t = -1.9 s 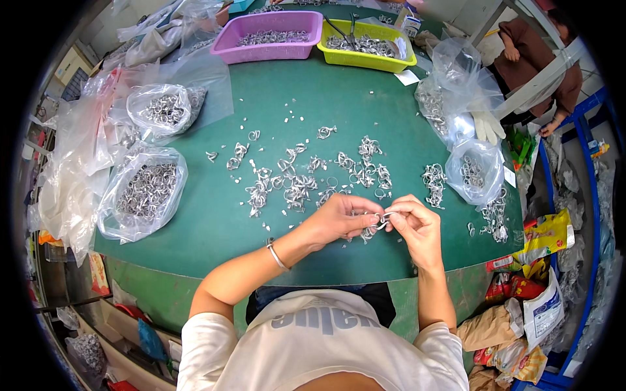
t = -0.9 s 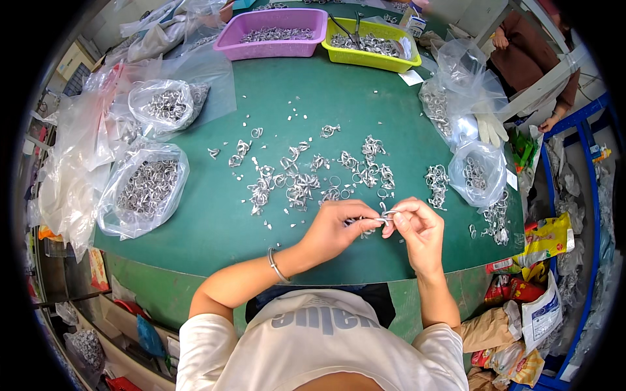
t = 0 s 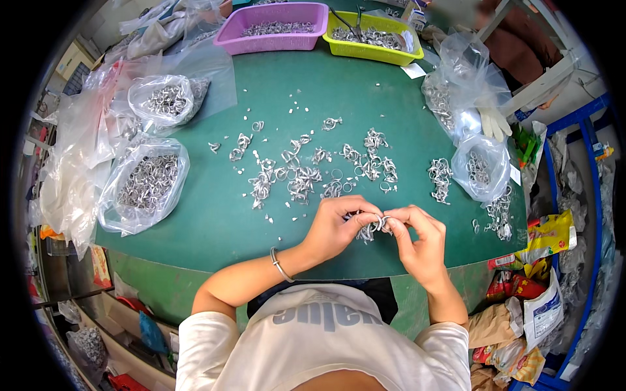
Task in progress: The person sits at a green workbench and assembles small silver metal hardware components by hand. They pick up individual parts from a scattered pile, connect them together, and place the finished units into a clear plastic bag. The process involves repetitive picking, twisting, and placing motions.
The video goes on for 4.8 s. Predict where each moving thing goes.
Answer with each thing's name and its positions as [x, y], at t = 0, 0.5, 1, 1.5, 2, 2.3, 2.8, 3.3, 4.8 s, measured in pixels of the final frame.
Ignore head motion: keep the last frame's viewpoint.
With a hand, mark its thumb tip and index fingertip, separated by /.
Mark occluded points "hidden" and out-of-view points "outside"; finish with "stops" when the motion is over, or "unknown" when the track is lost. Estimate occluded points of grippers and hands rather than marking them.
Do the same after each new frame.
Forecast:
tangled bunch of silver metal rings: [373, 226] [359, 223] [350, 206] [358, 215] [373, 211] [372, 211] [372, 214] [374, 217] [381, 204]
left hand: [375, 218]/[377, 216] [363, 206]/[365, 209] [347, 190]/[354, 188] [354, 201]/[363, 184] [360, 212]/[367, 207] [357, 211]/[367, 212] [360, 218]/[370, 217] [362, 223]/[371, 224] [357, 205]/[367, 204]
right hand: [392, 220]/[389, 217] [395, 237]/[396, 238] [371, 220]/[371, 195] [372, 218]/[372, 200] [388, 215]/[381, 215] [385, 213]/[379, 217] [380, 221]/[388, 222] [388, 221]/[388, 228] [399, 209]/[386, 190]

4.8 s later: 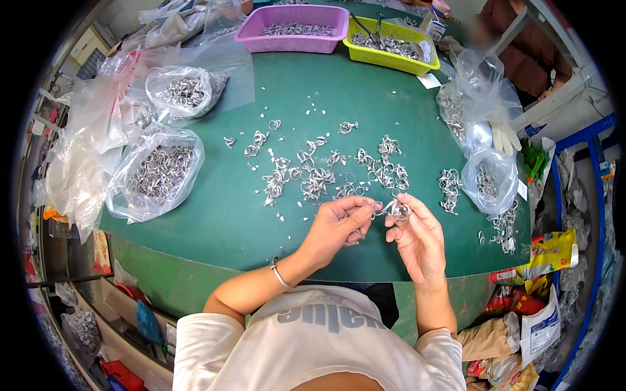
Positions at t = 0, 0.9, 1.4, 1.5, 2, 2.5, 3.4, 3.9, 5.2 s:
tangled bunch of silver metal rings: [392, 209] [388, 222] [379, 228] [378, 228] [378, 226] [380, 216] [382, 214] [380, 221] [380, 229]
left hand: [370, 208]/[379, 208] [374, 224]/[379, 221] [369, 219]/[374, 229] [368, 218]/[373, 222] [368, 220]/[373, 218] [362, 214]/[365, 206] [367, 214]/[368, 209] [366, 209]/[365, 219] [374, 238]/[382, 209]
right hand: [410, 215]/[398, 196] [403, 222]/[396, 215] [394, 224]/[386, 217] [390, 226]/[385, 218] [392, 221]/[387, 214] [399, 211]/[390, 205] [379, 222]/[382, 209] [381, 227]/[378, 218] [398, 226]/[390, 220]

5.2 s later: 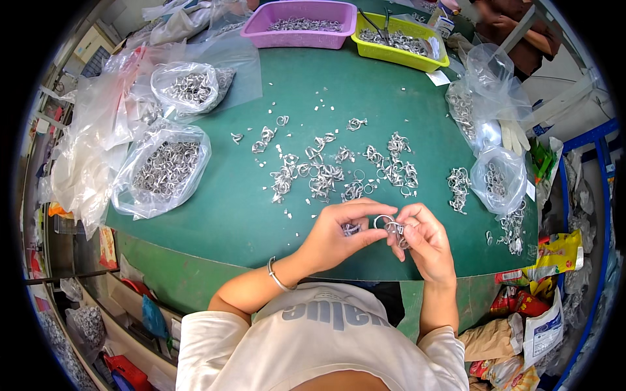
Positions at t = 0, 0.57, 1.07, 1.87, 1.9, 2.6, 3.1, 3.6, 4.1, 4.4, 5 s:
tangled bunch of silver metal rings: [389, 228] [389, 223] [382, 219] [385, 230] [385, 230] [387, 224] [386, 222] [386, 229] [386, 222] [382, 227] [374, 218]
left hand: [383, 237]/[391, 208] [377, 215]/[391, 210] [373, 206]/[384, 208] [369, 218]/[379, 217] [369, 218]/[379, 217] [370, 223]/[372, 206] [370, 225]/[375, 219] [374, 240]/[375, 223] [378, 234]/[378, 224] [377, 236]/[379, 229] [366, 221]/[366, 211]
right hand: [407, 225]/[399, 219] [395, 225]/[393, 219] [390, 221]/[389, 215] [383, 230]/[383, 219] [383, 230]/[383, 219] [384, 226]/[382, 215] [390, 219]/[387, 213] [386, 221]/[386, 219] [388, 218]/[389, 215] [392, 217]/[391, 215] [385, 223]/[383, 221]

